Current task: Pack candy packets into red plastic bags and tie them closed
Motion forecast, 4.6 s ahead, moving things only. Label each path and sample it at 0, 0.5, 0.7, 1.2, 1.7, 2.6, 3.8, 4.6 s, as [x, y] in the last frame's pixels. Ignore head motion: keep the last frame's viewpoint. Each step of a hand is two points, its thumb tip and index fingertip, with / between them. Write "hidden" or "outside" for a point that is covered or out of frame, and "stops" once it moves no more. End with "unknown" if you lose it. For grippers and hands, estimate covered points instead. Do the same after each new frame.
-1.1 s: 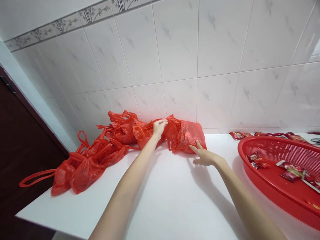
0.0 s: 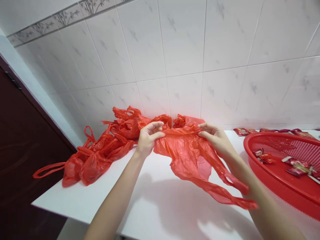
open red plastic bag: [187, 152] [188, 147] [190, 148] [190, 150] [189, 143] [179, 176] [178, 163] [181, 171]
left hand: [166, 133]/[163, 124] [173, 143]/[171, 138] [162, 140]/[161, 139] [211, 190]/[218, 190] [175, 150]/[172, 153] [174, 163]/[170, 170] [167, 160]/[162, 166] [164, 171]/[168, 171]
right hand: [198, 132]/[197, 131] [203, 127]/[203, 127] [214, 123]/[213, 124] [204, 130]/[204, 131] [203, 143]/[204, 142] [187, 166]/[181, 173] [192, 165]/[189, 170] [198, 171]/[190, 167]

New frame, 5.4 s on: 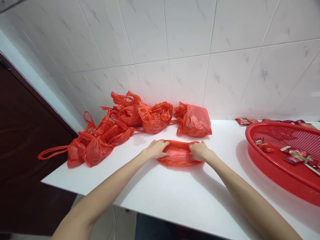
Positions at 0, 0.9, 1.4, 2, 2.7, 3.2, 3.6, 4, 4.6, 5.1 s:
open red plastic bag: [178, 155] [178, 159] [181, 162] [181, 160] [178, 161] [182, 160] stops
left hand: [169, 154]/[168, 147] [167, 167]/[167, 158] [166, 168]/[171, 157] [168, 161]/[172, 159] [168, 167]/[171, 153] [168, 166]/[172, 155] [171, 168]/[173, 156] [168, 166]/[171, 158] [162, 160]/[168, 162] [167, 164]/[171, 160]

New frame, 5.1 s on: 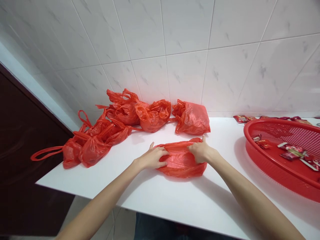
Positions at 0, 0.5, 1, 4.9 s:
handful of red candy packets: [293, 152] [293, 152] [293, 152] [284, 160]
left hand: [166, 162]/[170, 159] [167, 160]/[164, 165] [166, 165]/[162, 163] [210, 198]/[214, 202]
right hand: [200, 158]/[191, 154] [192, 163]/[191, 155] [198, 158]/[188, 150] [286, 168]/[278, 172]

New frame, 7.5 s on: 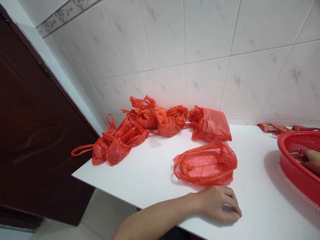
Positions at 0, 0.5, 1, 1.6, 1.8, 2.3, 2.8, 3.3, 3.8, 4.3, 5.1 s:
dark red candy packet with white circle: hidden hidden hidden hidden [203, 182] [200, 178] [204, 162] [207, 162] stops
left hand: [238, 218]/[241, 218] [239, 218]/[242, 219] [239, 218]/[240, 218] [208, 200]/[211, 202] [194, 179]/[197, 180] [199, 179]/[200, 174] [206, 167]/[204, 161] stops

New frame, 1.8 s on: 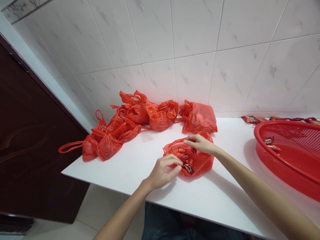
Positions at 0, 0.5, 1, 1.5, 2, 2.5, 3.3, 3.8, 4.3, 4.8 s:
dark red candy packet with white circle: [189, 168] [188, 166] [191, 152] [193, 150] [193, 150] stops
left hand: [181, 167]/[184, 167] [187, 167]/[188, 163] [192, 156]/[191, 151] [192, 154]/[191, 148] [192, 154]/[190, 148] [192, 155]/[191, 148] [192, 155]/[191, 149] [191, 154]/[191, 149] [188, 153]/[192, 150] [188, 147]/[191, 145]
right hand: [182, 142]/[189, 148] [193, 156]/[191, 155] [193, 156]/[191, 151] [197, 149]/[199, 157] [196, 153]/[199, 156] [196, 153]/[200, 156] [196, 153]/[199, 156] [196, 153]/[198, 153] [198, 151]/[200, 156] [198, 151]/[201, 156]

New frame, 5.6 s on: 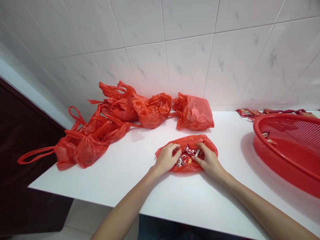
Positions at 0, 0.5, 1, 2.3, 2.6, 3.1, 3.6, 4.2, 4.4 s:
left hand: [180, 151]/[183, 149] [187, 150]/[187, 143] [189, 152]/[187, 144] [192, 156]/[191, 156] [190, 152]/[190, 158] [191, 154]/[192, 153] [192, 154]/[190, 148] [177, 151]/[180, 143] [177, 151]/[181, 143]
right hand: [192, 155]/[193, 147] [195, 150]/[196, 146] [195, 152]/[195, 156] [189, 163]/[191, 160] [189, 163]/[190, 160] [193, 155]/[191, 155] [193, 154]/[193, 160] [196, 150]/[195, 143] [194, 154]/[193, 142]

